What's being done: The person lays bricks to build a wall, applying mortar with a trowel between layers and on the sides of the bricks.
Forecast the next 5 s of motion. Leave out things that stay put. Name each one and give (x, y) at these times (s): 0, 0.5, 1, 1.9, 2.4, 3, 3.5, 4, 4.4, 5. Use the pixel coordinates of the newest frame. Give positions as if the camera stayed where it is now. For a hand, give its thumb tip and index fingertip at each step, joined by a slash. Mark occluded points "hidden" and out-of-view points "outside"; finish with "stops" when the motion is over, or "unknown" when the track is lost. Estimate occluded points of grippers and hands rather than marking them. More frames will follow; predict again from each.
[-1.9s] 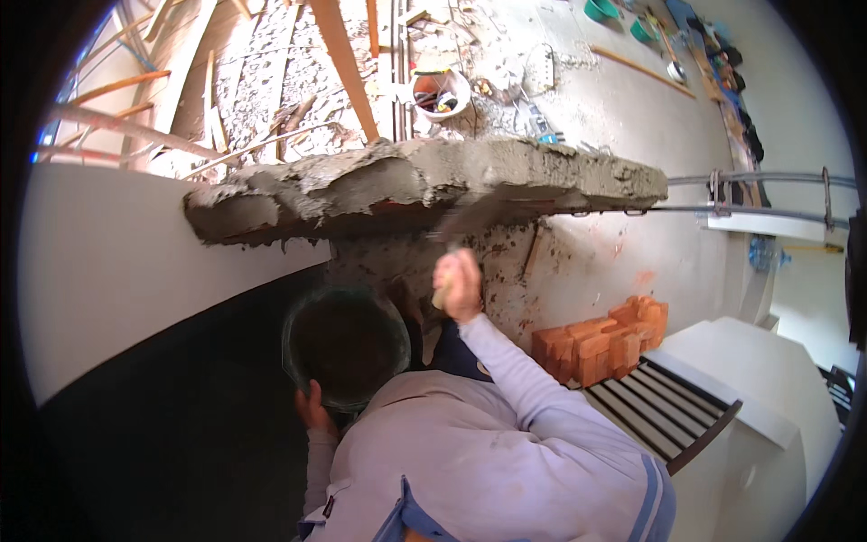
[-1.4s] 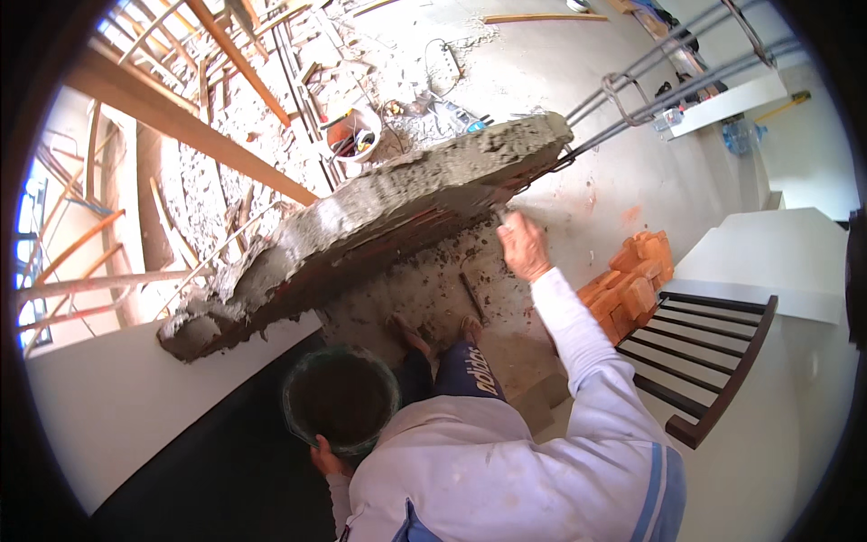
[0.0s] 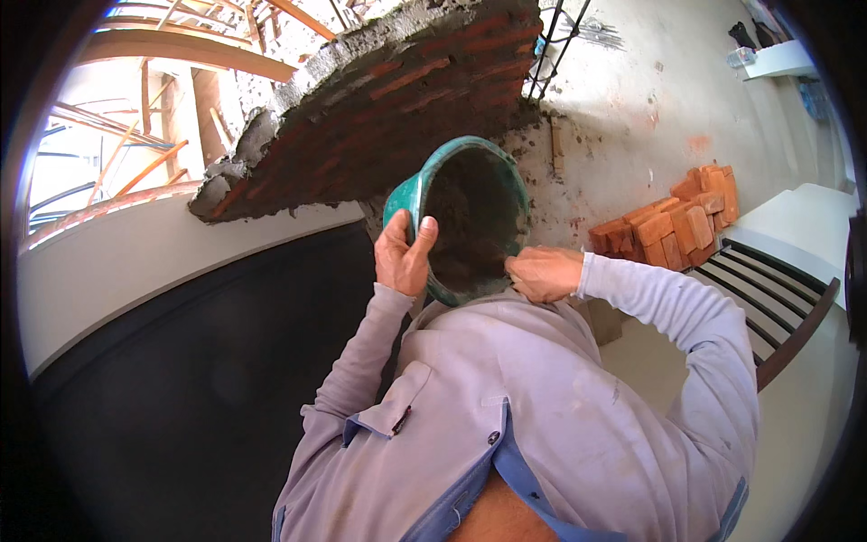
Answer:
steel trowel with wooden handle: (485, 260) (509, 196) outside (458, 67) (486, 198) (547, 280) (503, 279) (513, 284) (513, 281) (511, 288)
green mortar bucket: (461, 220) (454, 208) (408, 204) (402, 200) (441, 194) (517, 150) (523, 164) stops
broken brick pieces: hidden hidden hidden hidden hidden (620, 245) (620, 245) (613, 236) (568, 191) (560, 180)
left hand: (433, 218)/(412, 239) (397, 214)/(398, 233) (369, 213)/(367, 228) (365, 208)/(363, 214) (416, 189)/(395, 186) (483, 158)/(481, 161) (576, 247)/(595, 228) (601, 244)/(611, 241) (564, 194)/(566, 184) (606, 253)/(596, 230)
right hand: (523, 283)/(527, 278) (561, 229)/(558, 230) (619, 34)/(613, 13) (460, 111)/(444, 121) (477, 245)/(486, 242) (519, 288)/(524, 292) (490, 283)/(490, 286) (501, 281)/(501, 287) (497, 281)/(498, 287) (506, 276)/(507, 282)

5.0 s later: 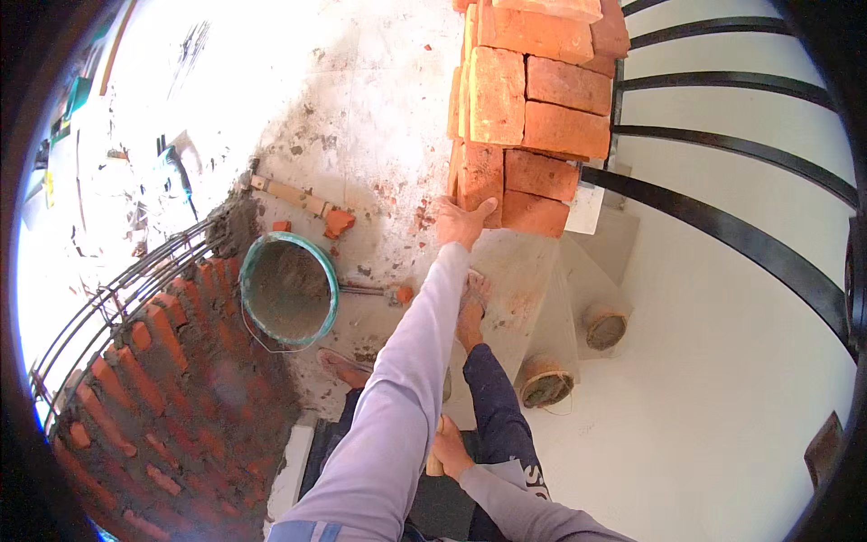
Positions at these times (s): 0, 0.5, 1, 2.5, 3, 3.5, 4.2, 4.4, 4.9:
steel trowel with wooden handle: (440, 420) (515, 330) hidden hidden hidden hidden hidden hidden hidden
red clay brick: (481, 183) (348, 366) hidden hidden hidden hidden hidden hidden hidden
left hand: (494, 203)/(446, 193) (367, 385)/(380, 355) unknown
right hand: (419, 423)/(430, 420) (472, 427)/(486, 406) unknown

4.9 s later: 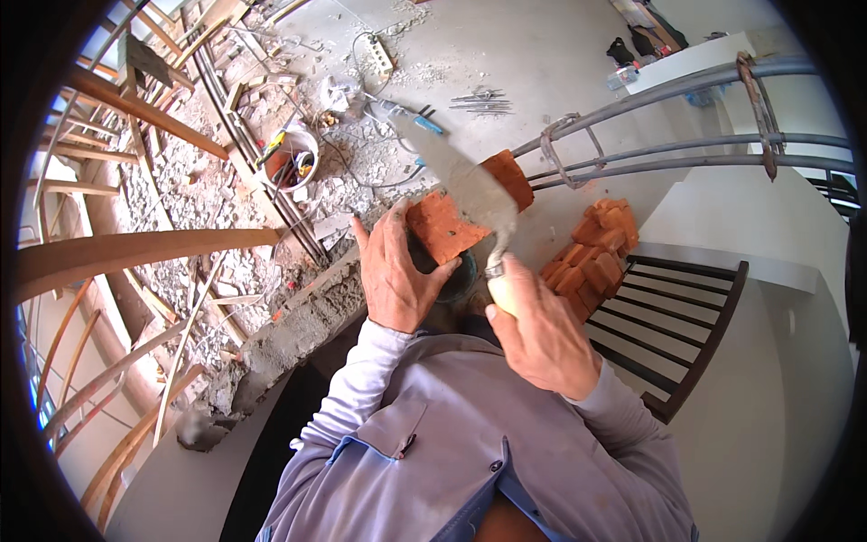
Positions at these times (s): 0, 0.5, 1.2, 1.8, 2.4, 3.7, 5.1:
steel trowel with wooden handle: (470, 190) (473, 189) (499, 172) (475, 197) (469, 233) (536, 154) (412, 243)
red clay brick: (463, 209) (468, 204) (457, 193) (468, 197) (468, 191) (470, 208) (470, 208)
left hand: (452, 260)/(406, 200) (443, 265)/(408, 204) (433, 256)/(392, 195) (447, 253)/(405, 194) (396, 226)/(420, 195) (421, 231)/(406, 176) (486, 416)/(492, 373)
right hand: (497, 310)/(510, 254) (487, 314)/(504, 262) (508, 294)/(525, 251) (502, 283)/(516, 262) (412, 279)/(426, 267) (532, 282)/(555, 249) (504, 294)/(485, 251)

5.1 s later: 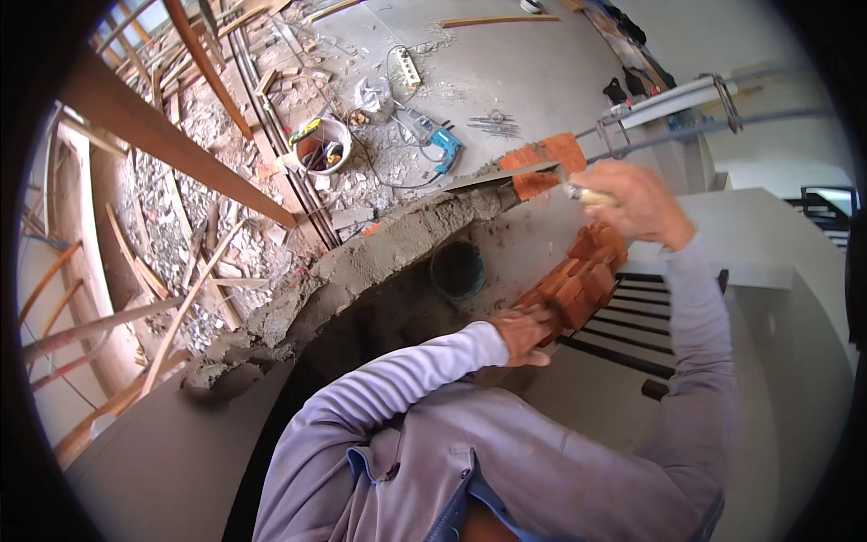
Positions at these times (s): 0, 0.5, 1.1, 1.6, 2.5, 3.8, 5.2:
steel trowel with wooden handle: (522, 172) (558, 312) (563, 341) (531, 327) (588, 323) (559, 304) (533, 150)
red clay brick: hidden hidden (542, 329) (542, 329) (540, 334) (428, 179) (447, 191)
left hand: (544, 361)/(543, 323) (397, 355)/(402, 337) (412, 400)/(402, 394) (424, 383)/(414, 379) (586, 351)/(556, 323) (436, 220)/(421, 168) (434, 241)/(408, 164)
right hand: (591, 211)/(577, 179) (528, 352)/(535, 355) (542, 349)/(546, 348) (525, 345)/(531, 342) (575, 358)/(562, 336) (539, 348)/(541, 349) (540, 249)/(557, 199)

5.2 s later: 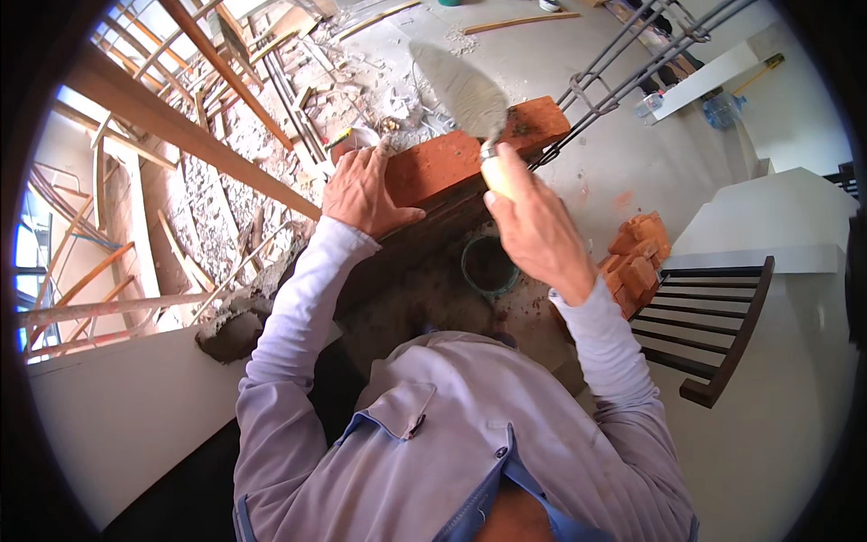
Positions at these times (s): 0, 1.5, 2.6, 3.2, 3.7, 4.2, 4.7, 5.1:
steel trowel with wooden handle: (467, 102) (405, 150) (546, 223) (446, 219) (428, 284) (518, 120) (451, 124) (394, 142)
left hand: (414, 209)/(383, 141) (408, 221)/(376, 167) (404, 223)/(394, 175) (386, 198)/(389, 174) (257, 250)/(290, 190) (440, 271)/(428, 204) (463, 274)/(452, 210) (462, 262)/(452, 206)
right hand: (494, 195)/(507, 145) (445, 243)/(447, 185) (492, 286)/(501, 271) (380, 264)/(393, 254) (416, 373)/(407, 353) (541, 210)/(547, 188) (495, 110)/(508, 111) (448, 116)/(449, 109)

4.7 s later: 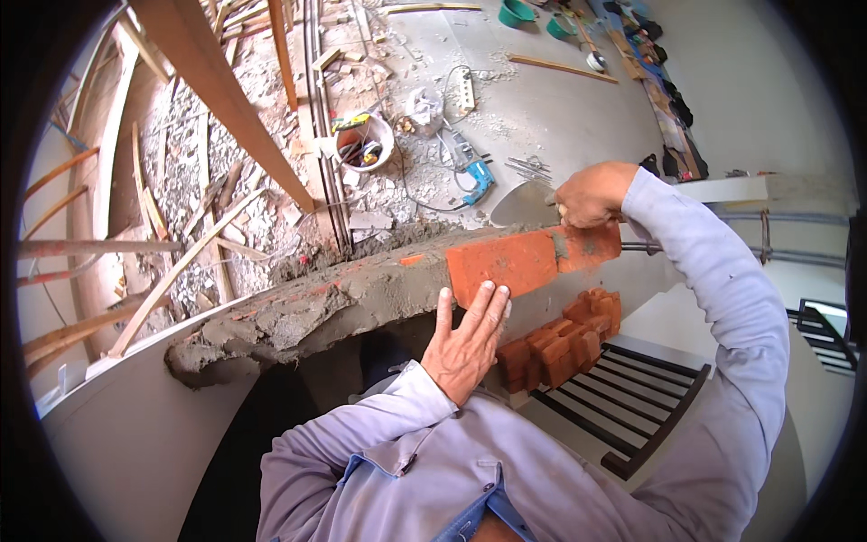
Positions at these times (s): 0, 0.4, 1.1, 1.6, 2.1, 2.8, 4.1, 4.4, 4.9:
steel trowel with wooden handle: (526, 207) (476, 213) (514, 196) (618, 251) (553, 255) (572, 335) (449, 301) (445, 311) (429, 311)
left hand: (488, 360)/(504, 304) (494, 352)/(506, 300) (480, 356)/(498, 298) (455, 333)/(469, 280) (445, 297)/(455, 277) (431, 290)/(438, 267) (373, 427)/(366, 402) stops
right hand: (579, 220)/(584, 222) (553, 225)/(550, 211) (644, 260)/(607, 229) (618, 320)/(613, 307) (562, 346)/(575, 320) (564, 382)/(559, 379) (444, 319)/(443, 318) (445, 327)/(444, 327) (438, 327)/(437, 323)

